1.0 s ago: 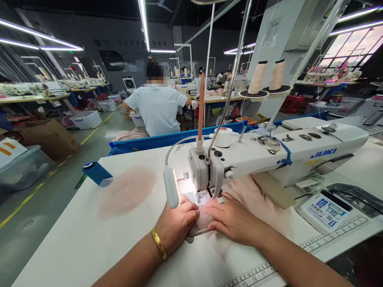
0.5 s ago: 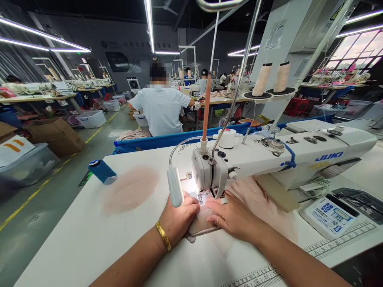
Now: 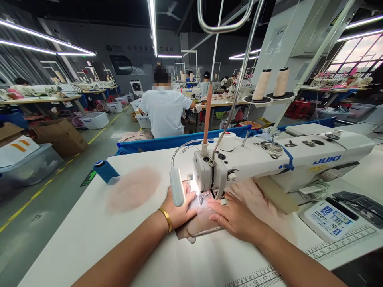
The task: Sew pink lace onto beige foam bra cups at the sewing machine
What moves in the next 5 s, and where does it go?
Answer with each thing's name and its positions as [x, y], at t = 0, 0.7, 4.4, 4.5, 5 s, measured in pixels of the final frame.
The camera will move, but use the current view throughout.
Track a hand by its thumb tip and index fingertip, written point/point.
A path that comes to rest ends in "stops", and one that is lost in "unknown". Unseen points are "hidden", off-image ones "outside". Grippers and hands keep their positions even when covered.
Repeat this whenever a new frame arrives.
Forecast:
sheer pink lace piece: hidden hidden [235, 192] [229, 202] [212, 219]
left hand: [200, 208]/[191, 204] [200, 229]/[199, 229] [154, 216]/[155, 210] [171, 231]/[174, 226] [197, 254]/[205, 258]
right hand: [212, 216]/[207, 207] [215, 221]/[214, 225] [227, 209]/[225, 212] [224, 225]/[222, 229] [221, 234]/[216, 223]

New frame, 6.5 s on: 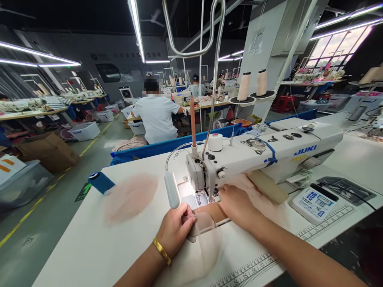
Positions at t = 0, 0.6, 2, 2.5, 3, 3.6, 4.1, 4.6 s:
left hand: [193, 217]/[189, 222] [195, 215]/[192, 218] [201, 217]/[198, 216] [200, 217]/[195, 218] [201, 216]/[198, 216] [201, 217]/[195, 220] [200, 217]/[198, 219] [201, 218]/[194, 221]
right hand: [216, 196]/[218, 199] [201, 220]/[202, 219] [202, 213]/[203, 220] [201, 213]/[203, 217] [201, 213]/[204, 219] stops

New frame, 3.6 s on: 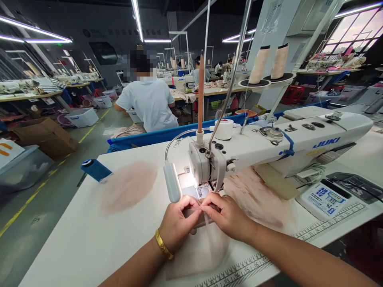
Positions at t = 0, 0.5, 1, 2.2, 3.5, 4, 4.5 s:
sheer pink lace piece: [203, 238] [202, 238] [203, 237] [207, 229] [206, 218] [203, 204] [200, 202]
left hand: [202, 210]/[196, 213] [202, 210]/[199, 211] [202, 210]/[194, 213] [200, 209]/[204, 213] [214, 265]/[208, 218] [196, 210]/[200, 208] [196, 204]/[195, 212]
right hand: [203, 205]/[205, 213] [203, 207]/[204, 214] [203, 208]/[205, 214] [209, 202]/[204, 207] [214, 236]/[210, 215] [213, 200]/[209, 207] [213, 195]/[208, 200]

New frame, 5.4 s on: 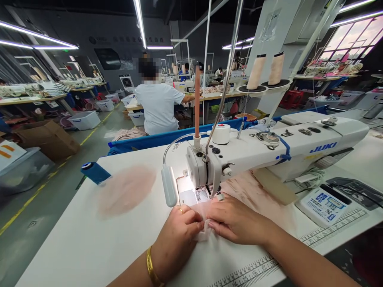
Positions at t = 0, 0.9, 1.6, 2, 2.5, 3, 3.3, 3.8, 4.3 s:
sheer pink lace piece: [202, 215] [198, 208] [202, 214] [201, 209] [201, 209] [201, 209] [201, 208] [199, 201] [199, 198]
left hand: [199, 224]/[204, 233] [194, 207]/[199, 217] [193, 224]/[202, 231] [192, 214]/[200, 219] [190, 216]/[199, 223] [190, 218]/[200, 225] [191, 217]/[202, 223] [193, 209]/[199, 213] [191, 208]/[197, 215]
right hand: [211, 223]/[220, 227] [207, 205]/[205, 208] [208, 226]/[216, 226] [208, 215]/[215, 219] [209, 214]/[216, 220] [210, 212]/[216, 220] [211, 211]/[216, 220] [211, 205]/[209, 207] [213, 203]/[206, 203]

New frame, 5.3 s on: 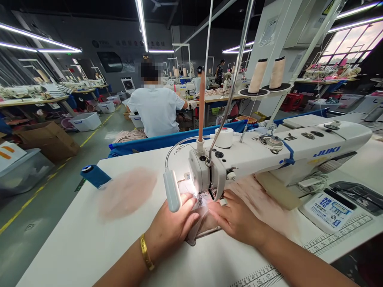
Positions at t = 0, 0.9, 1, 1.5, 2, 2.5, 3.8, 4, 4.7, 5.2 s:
sheer pink lace piece: [201, 211] [203, 218] [205, 219] [207, 221] [207, 220] [205, 216] [203, 210] [202, 208] [176, 226] [191, 253]
left hand: [194, 213]/[195, 212] [197, 217]/[198, 225] [196, 218]/[196, 227] [199, 221]/[204, 225] [200, 222]/[204, 224] [201, 225]/[207, 230] [195, 208]/[201, 209] [193, 208]/[196, 201] [170, 212]/[171, 214] [188, 221]/[181, 228]
right hand: [215, 210]/[207, 209] [217, 218]/[209, 219] [220, 217]/[217, 222] [219, 219]/[216, 225] [218, 213]/[208, 215] [218, 219]/[220, 229] [217, 207]/[206, 203] [217, 206]/[205, 202] [178, 251]/[174, 253] [203, 236]/[202, 236]

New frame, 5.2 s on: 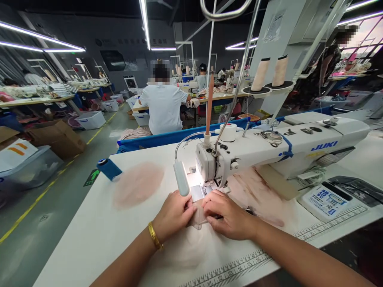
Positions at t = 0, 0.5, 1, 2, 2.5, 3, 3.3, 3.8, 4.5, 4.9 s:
sheer pink lace piece: [197, 231] [203, 227] [206, 227] [209, 227] [210, 227] [208, 226] [207, 227] [210, 226] [209, 217] [209, 217]
left hand: [194, 206]/[188, 211] [204, 201]/[201, 209] [205, 203]/[197, 216] [205, 204]/[202, 216] [207, 205]/[204, 209] [208, 203]/[206, 199] [207, 203]/[205, 202] [203, 204]/[207, 211] [201, 201]/[208, 203] [200, 200]/[207, 200]
right hand: [208, 218]/[207, 218] [208, 204]/[209, 207] [208, 204]/[210, 205] [212, 201]/[213, 207] [211, 201]/[213, 207] [209, 200]/[212, 208] [210, 201]/[210, 207] [212, 198]/[210, 200] [217, 197]/[214, 202] [217, 196]/[213, 199]

